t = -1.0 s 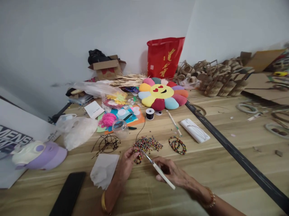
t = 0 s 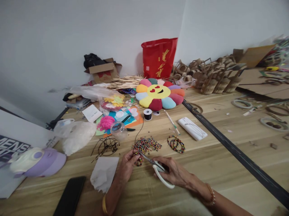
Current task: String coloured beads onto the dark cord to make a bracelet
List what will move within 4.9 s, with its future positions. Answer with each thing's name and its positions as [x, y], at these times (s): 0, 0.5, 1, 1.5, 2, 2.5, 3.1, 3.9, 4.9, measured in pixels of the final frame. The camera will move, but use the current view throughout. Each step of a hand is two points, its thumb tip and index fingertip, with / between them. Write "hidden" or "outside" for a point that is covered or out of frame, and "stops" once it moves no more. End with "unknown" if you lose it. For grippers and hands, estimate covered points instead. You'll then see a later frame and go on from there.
left hand: [141, 155]/[140, 156] [141, 155]/[140, 156] [142, 156]/[141, 156] [140, 154]/[140, 156] [140, 154]/[138, 156] [136, 151]/[135, 152] [141, 154]/[138, 155] [138, 152]/[136, 154] [144, 157]/[144, 156]
right hand: [156, 173]/[152, 168] [157, 171]/[150, 166] [158, 172]/[151, 168] [157, 170]/[151, 161] [157, 173]/[151, 157] [158, 174]/[152, 163] [157, 172]/[151, 162] [157, 169]/[151, 159] [157, 168]/[152, 159]

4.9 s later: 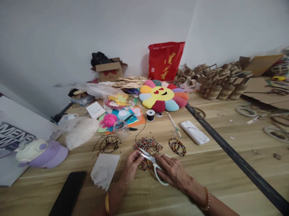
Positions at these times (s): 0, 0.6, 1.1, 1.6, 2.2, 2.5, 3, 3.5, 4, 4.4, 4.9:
white-handled scissors: [154, 162] [154, 161] [156, 164] [150, 194] [169, 172] [157, 154] [152, 160] [152, 160] [150, 159] stops
multicoloured bead bracelet: [144, 164] [143, 164] [137, 156] [138, 157] [138, 162] [141, 165] [145, 166] [146, 164] [148, 160] [147, 160] [144, 160]
left hand: [146, 156]/[146, 156] [145, 156]/[146, 155] [138, 149]/[138, 151] [138, 153]/[138, 151] [139, 155]/[141, 153] [143, 158]/[146, 154] [150, 162]/[150, 157] [149, 162]/[149, 153] [149, 161]/[149, 160] [147, 160]/[148, 158] [145, 157]/[145, 158]
right hand: [158, 168]/[153, 159] [157, 169]/[150, 157] [160, 170]/[152, 159] [157, 199]/[150, 191] [166, 176]/[160, 166] [155, 160]/[154, 151] [149, 164]/[152, 152] [150, 164]/[151, 154] [148, 163]/[151, 154] [147, 164]/[150, 155] [150, 161]/[150, 154]

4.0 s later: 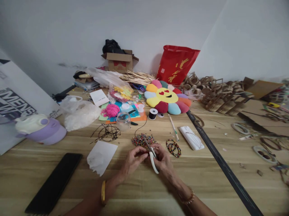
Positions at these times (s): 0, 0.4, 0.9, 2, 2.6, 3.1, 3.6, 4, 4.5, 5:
white-handled scissors: [151, 152] [151, 152] [150, 151] [149, 153] [149, 154] [149, 153] [155, 167] [143, 177] stops
multicoloured bead bracelet: [147, 154] [146, 154] [143, 153] [140, 152] [140, 152] [140, 151] [130, 142] [139, 150] [145, 159] [172, 147]
left hand: [148, 155]/[148, 154] [146, 154]/[146, 153] [144, 151]/[144, 152] [140, 146]/[141, 145] [140, 147]/[141, 145] [140, 147]/[140, 145] [131, 138]/[130, 139] [139, 145]/[138, 148] [145, 152]/[145, 156] [144, 152]/[146, 153]
right hand: [148, 156]/[150, 149] [147, 157]/[149, 150] [149, 155]/[149, 149] [151, 160]/[147, 148] [150, 161]/[147, 147] [150, 159]/[147, 147] [159, 170]/[153, 168] [149, 182]/[145, 177] [150, 159]/[151, 162] [171, 143]/[170, 147]

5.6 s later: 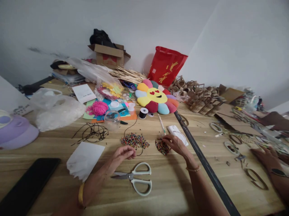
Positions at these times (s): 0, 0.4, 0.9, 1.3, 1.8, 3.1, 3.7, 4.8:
dark cord: [130, 127] [130, 127] [130, 127] [130, 127] [131, 126] [132, 126] [136, 127] [144, 126]
left hand: [133, 152]/[134, 153] [133, 150]/[134, 152] [131, 149]/[133, 152] [126, 142]/[126, 144] [126, 144]/[126, 146] [125, 145]/[126, 147] [127, 148]/[131, 148] [127, 145]/[127, 137]
right hand: [164, 139]/[162, 141] [165, 143]/[164, 145] [168, 147]/[167, 149] [154, 150]/[154, 153] [136, 154]/[134, 153] [138, 146]/[135, 145] [133, 149]/[131, 150] [155, 122]/[154, 123]

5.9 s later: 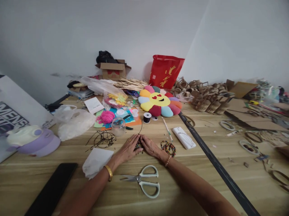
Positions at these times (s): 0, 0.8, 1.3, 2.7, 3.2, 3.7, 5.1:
dark cord: [141, 128] [139, 131] [140, 131] [148, 135] [148, 135] [148, 135] hidden
pile of coloured beads: [139, 145] [138, 152] [140, 152] [142, 156] [144, 155] stops
left hand: [142, 149]/[140, 136] [140, 155]/[139, 143] [137, 149]/[137, 141] [144, 150]/[144, 139] [145, 157]/[145, 146] [145, 159]/[146, 147] [148, 149]/[149, 152]
right hand: [141, 140]/[138, 140] [139, 147]/[138, 149] [143, 142]/[141, 144] [147, 142]/[146, 144] stops

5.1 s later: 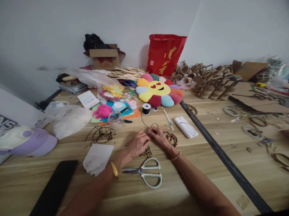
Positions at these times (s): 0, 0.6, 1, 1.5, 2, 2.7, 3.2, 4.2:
white-handled scissors: [143, 172] [144, 173] [145, 184] [143, 189] stops
pile of coloured beads: [144, 150] [139, 147] stops
left hand: [148, 141]/[149, 144] [145, 164]/[147, 168] [146, 175]/[151, 181] [141, 160]/[143, 162] [138, 142]/[137, 142] [141, 145]/[139, 148] [134, 141]/[133, 142] [129, 139]/[129, 139]

